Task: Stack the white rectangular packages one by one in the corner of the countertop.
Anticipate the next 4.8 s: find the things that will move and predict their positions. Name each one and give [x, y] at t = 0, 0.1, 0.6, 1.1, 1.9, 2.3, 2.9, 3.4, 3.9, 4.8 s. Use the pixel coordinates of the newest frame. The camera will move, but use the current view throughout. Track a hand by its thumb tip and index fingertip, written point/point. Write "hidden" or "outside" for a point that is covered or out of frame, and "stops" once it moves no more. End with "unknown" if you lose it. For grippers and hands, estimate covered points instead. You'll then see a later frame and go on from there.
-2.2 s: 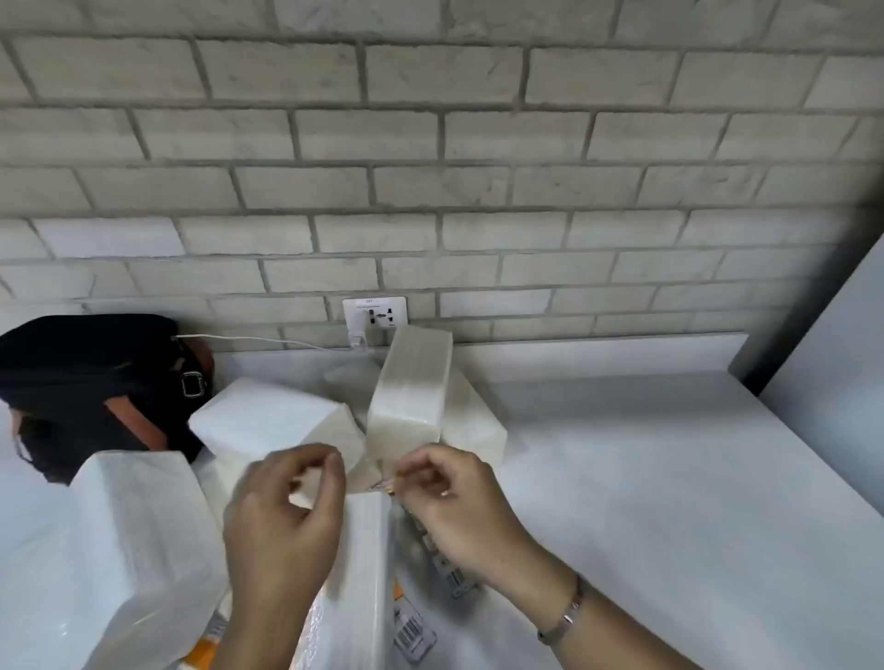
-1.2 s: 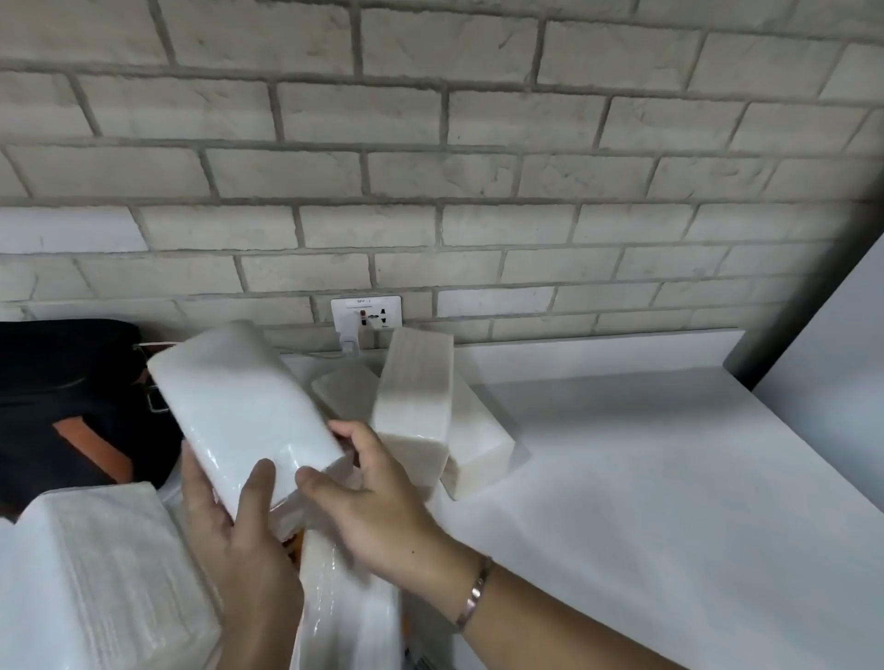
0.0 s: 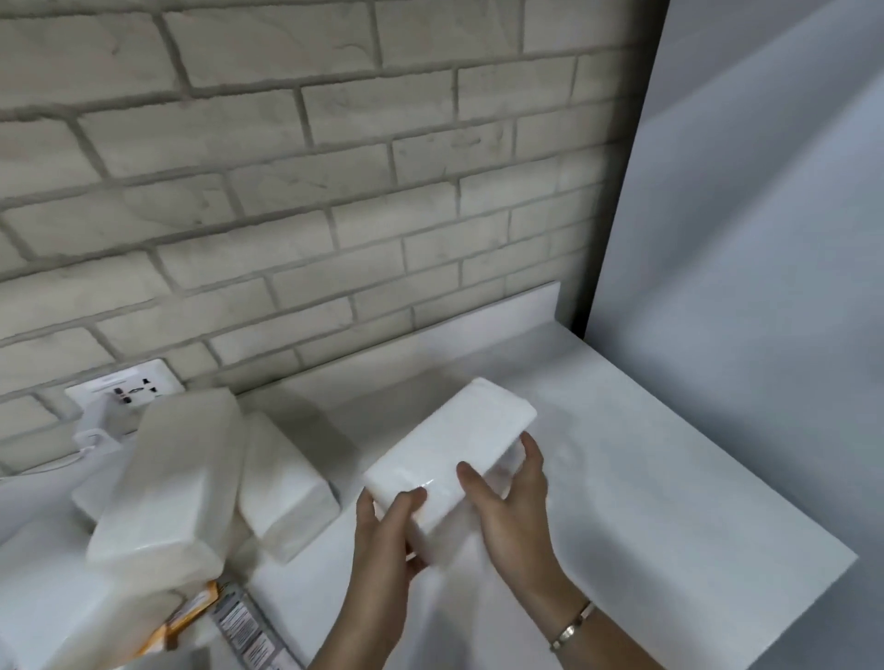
white wrapped tissue pack: [450, 456] [468, 460] [512, 378] [548, 323] [559, 314] stops
white wrapped tissue pack: [173, 486] [173, 486] [173, 486] [173, 486] [173, 486] [173, 486] [173, 486] [173, 486] [194, 471] [348, 422]
left hand: [426, 496]/[414, 478] [445, 486]/[436, 474] [489, 393]/[464, 391] [558, 346]/[516, 334] [563, 341]/[530, 323] [562, 347]/[568, 343] [375, 518]/[387, 509] [211, 618]/[226, 596] [105, 537]/[81, 521] [327, 529]/[322, 474]
right hand: [458, 466]/[517, 429] [474, 474]/[505, 425] [517, 421]/[515, 381] [559, 361]/[550, 325] [580, 348]/[575, 321] [597, 368]/[593, 359] [446, 460]/[437, 457] [271, 574]/[255, 578] [176, 508]/[221, 463] [313, 449]/[324, 455]

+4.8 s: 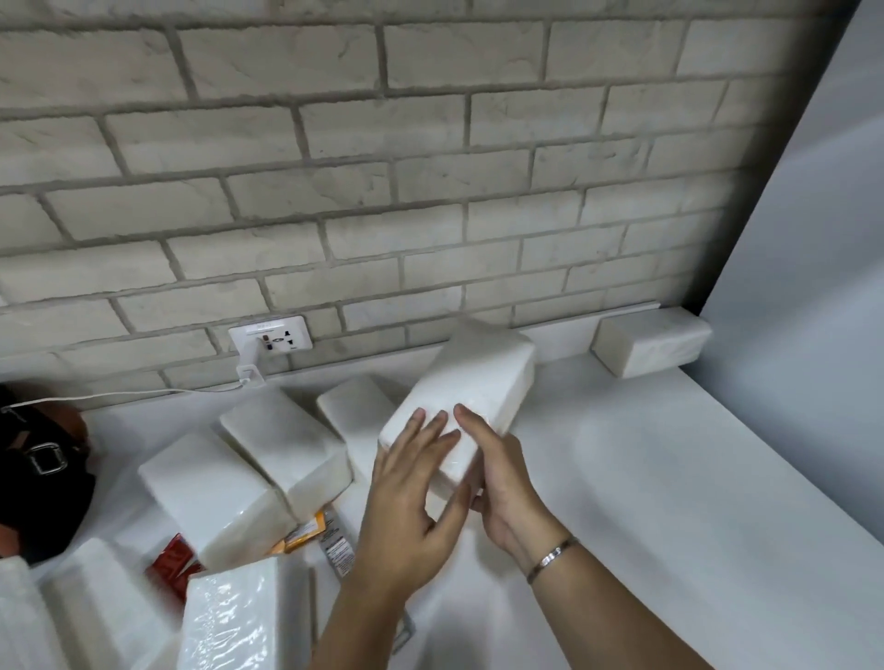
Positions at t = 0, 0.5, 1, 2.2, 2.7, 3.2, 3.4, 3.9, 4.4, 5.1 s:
white wrapped tissue pack: [463, 397] [561, 438] [595, 433] [670, 372] [677, 369] [695, 370] stops
white wrapped tissue pack: [246, 619] [246, 619] [246, 619] [246, 619] [246, 619] [246, 619] [246, 619] [246, 619] [246, 619] outside
left hand: [462, 479]/[460, 432] [559, 450]/[527, 436] [603, 432]/[599, 423] [686, 366]/[676, 373] [701, 381]/[691, 377] [685, 376]/[696, 382] [661, 382]/[677, 384] [559, 462]/[582, 456] [432, 532]/[447, 530] [266, 636]/[239, 601]
right hand: [454, 409]/[450, 419] [582, 440]/[563, 454] [647, 464]/[646, 424] [691, 394]/[690, 363] [711, 394]/[695, 363] [754, 374]/[745, 356] [744, 390]/[739, 371] [687, 467]/[679, 446] [488, 495]/[479, 475] [309, 655]/[299, 642]

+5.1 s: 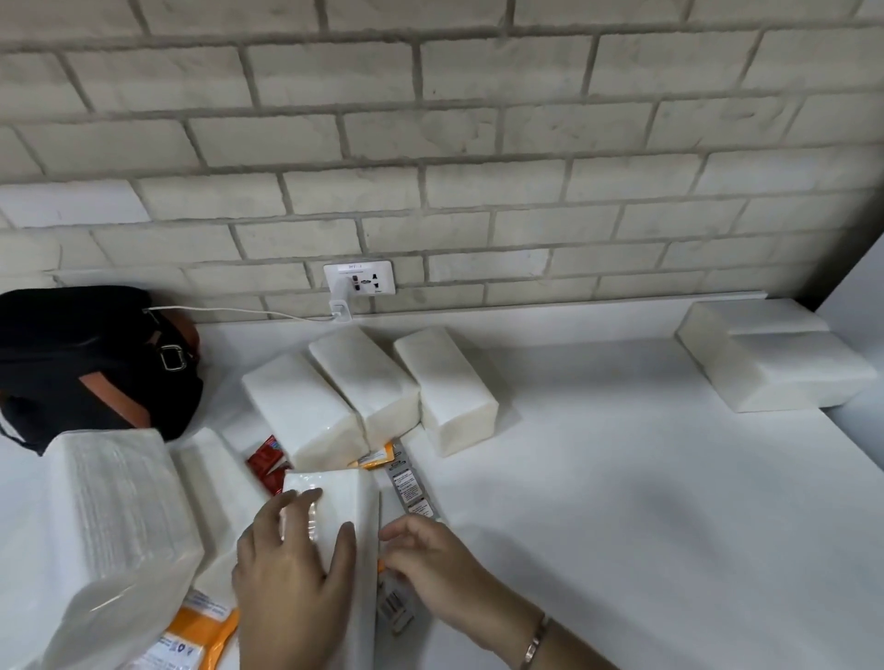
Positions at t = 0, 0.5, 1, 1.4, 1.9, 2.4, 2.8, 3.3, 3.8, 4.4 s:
white wrapped tissue pack: [331, 566] [329, 564] [428, 524] [552, 502] [743, 470] [777, 476] [752, 475] [786, 440] [818, 409] [836, 403]
left hand: [347, 533]/[322, 501] [372, 546]/[316, 485] [405, 479]/[386, 435] [529, 468]/[540, 448] [741, 484]/[667, 475] [771, 483]/[695, 466] [709, 469]/[674, 449] [737, 436]/[716, 417] [776, 395]/[718, 389] [800, 391]/[737, 385]
right hand: [381, 557]/[371, 545] [381, 574]/[362, 564] [449, 480]/[447, 458] [574, 458]/[567, 449] [793, 447]/[795, 465] [777, 488]/[813, 444] [733, 506]/[742, 470] [784, 456]/[782, 426] [817, 417]/[819, 394] [835, 412]/[837, 393]

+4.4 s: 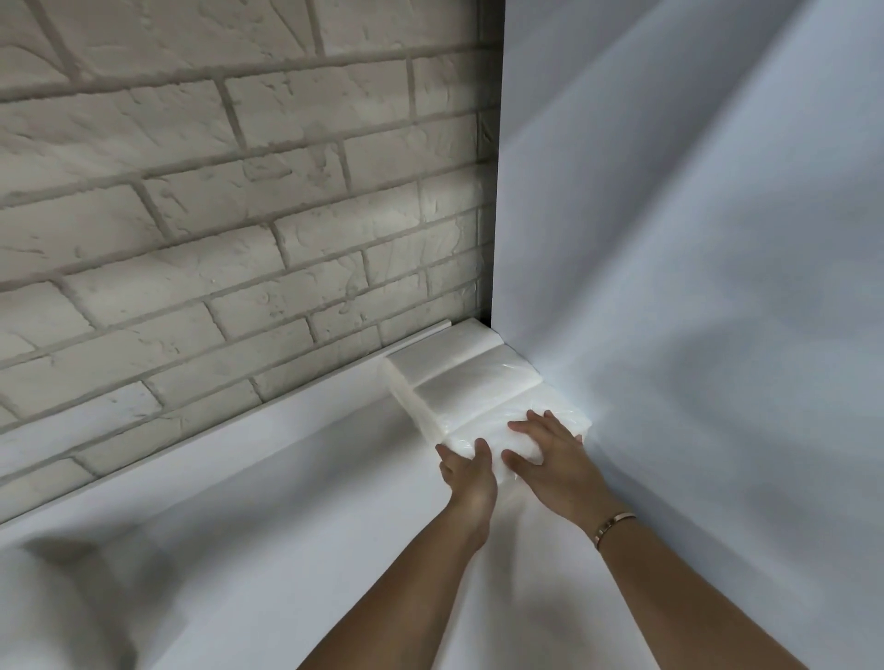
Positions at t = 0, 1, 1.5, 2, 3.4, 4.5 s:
white wrapped tissue pack: [48, 615] [48, 615] [48, 615] [48, 615] outside outside
left hand: [476, 437]/[437, 442] outside outside outside outside outside
right hand: [505, 451]/[508, 423] outside/[312, 658] outside outside outside outside/[277, 665]

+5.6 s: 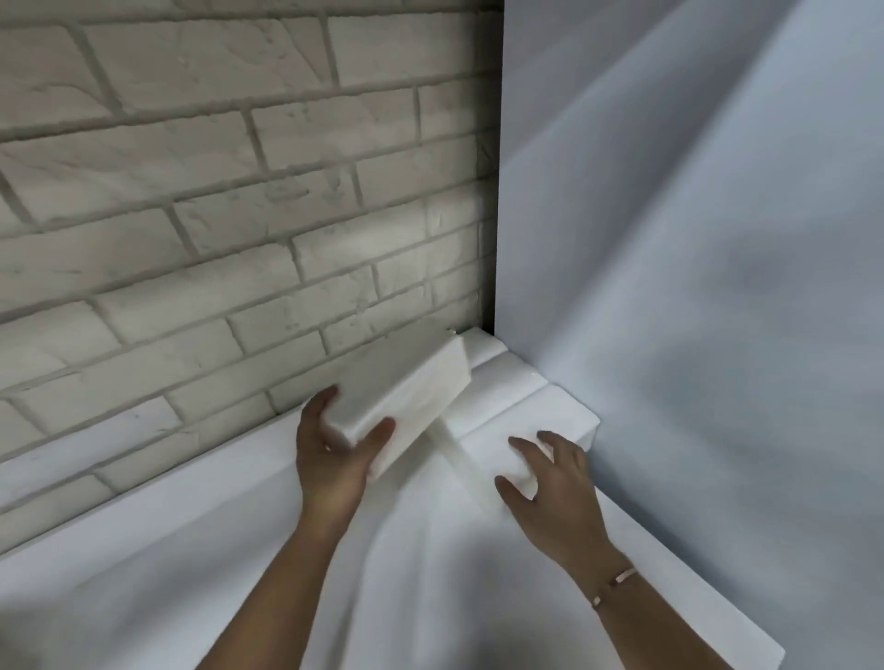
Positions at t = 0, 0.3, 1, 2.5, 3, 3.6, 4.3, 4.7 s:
white wrapped tissue pack: [395, 394] [431, 353] [448, 338] stops
left hand: [391, 424]/[338, 389] [429, 374]/[387, 345] [452, 364]/[396, 317] outside outside outside outside outside
right hand: [500, 482]/[509, 445] [498, 480]/[507, 444] [497, 478]/[507, 447] outside outside outside outside outside

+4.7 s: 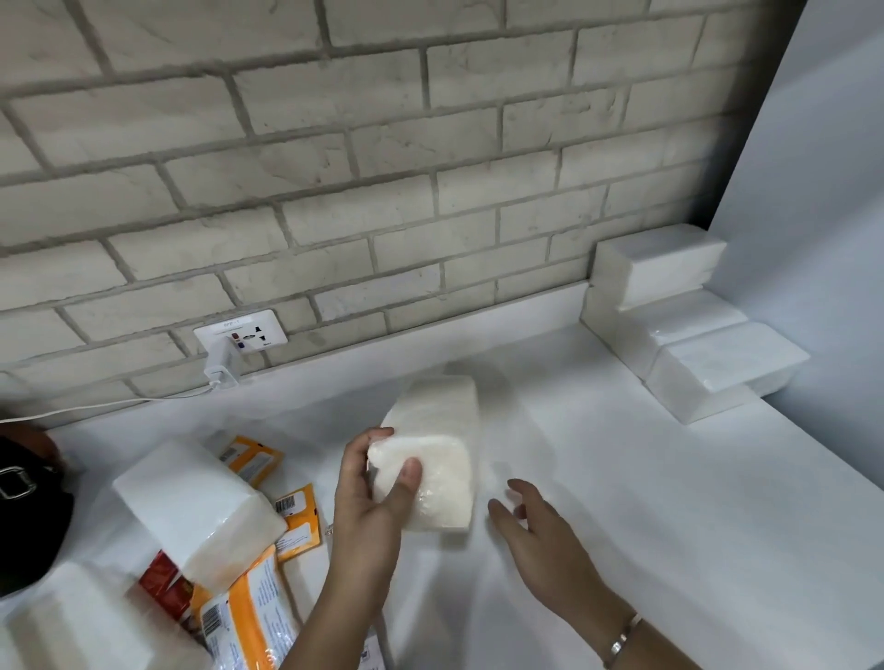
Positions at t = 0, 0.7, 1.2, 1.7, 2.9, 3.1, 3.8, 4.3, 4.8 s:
white wrapped tissue pack: [428, 449] [591, 408] [646, 345] [690, 304] [684, 294] stops
white wrapped tissue pack: [199, 511] [199, 511] [199, 511] [199, 511] [199, 511] [199, 511] [199, 511] [199, 494] [206, 491]
left hand: [419, 459]/[393, 434] [513, 421]/[510, 409] [627, 350]/[615, 348] [678, 300]/[629, 302] [614, 394]/[625, 397] [564, 437]/[577, 434] [380, 598]/[394, 594] [270, 476]/[176, 475] [255, 484]/[185, 479]
right hand: [494, 502]/[504, 479] [650, 407]/[653, 384] [700, 319]/[710, 310] [723, 295]/[729, 279] [700, 385]/[692, 363] [626, 461]/[614, 437] [469, 568]/[458, 560] [409, 559]/[403, 553] [438, 559]/[432, 556]

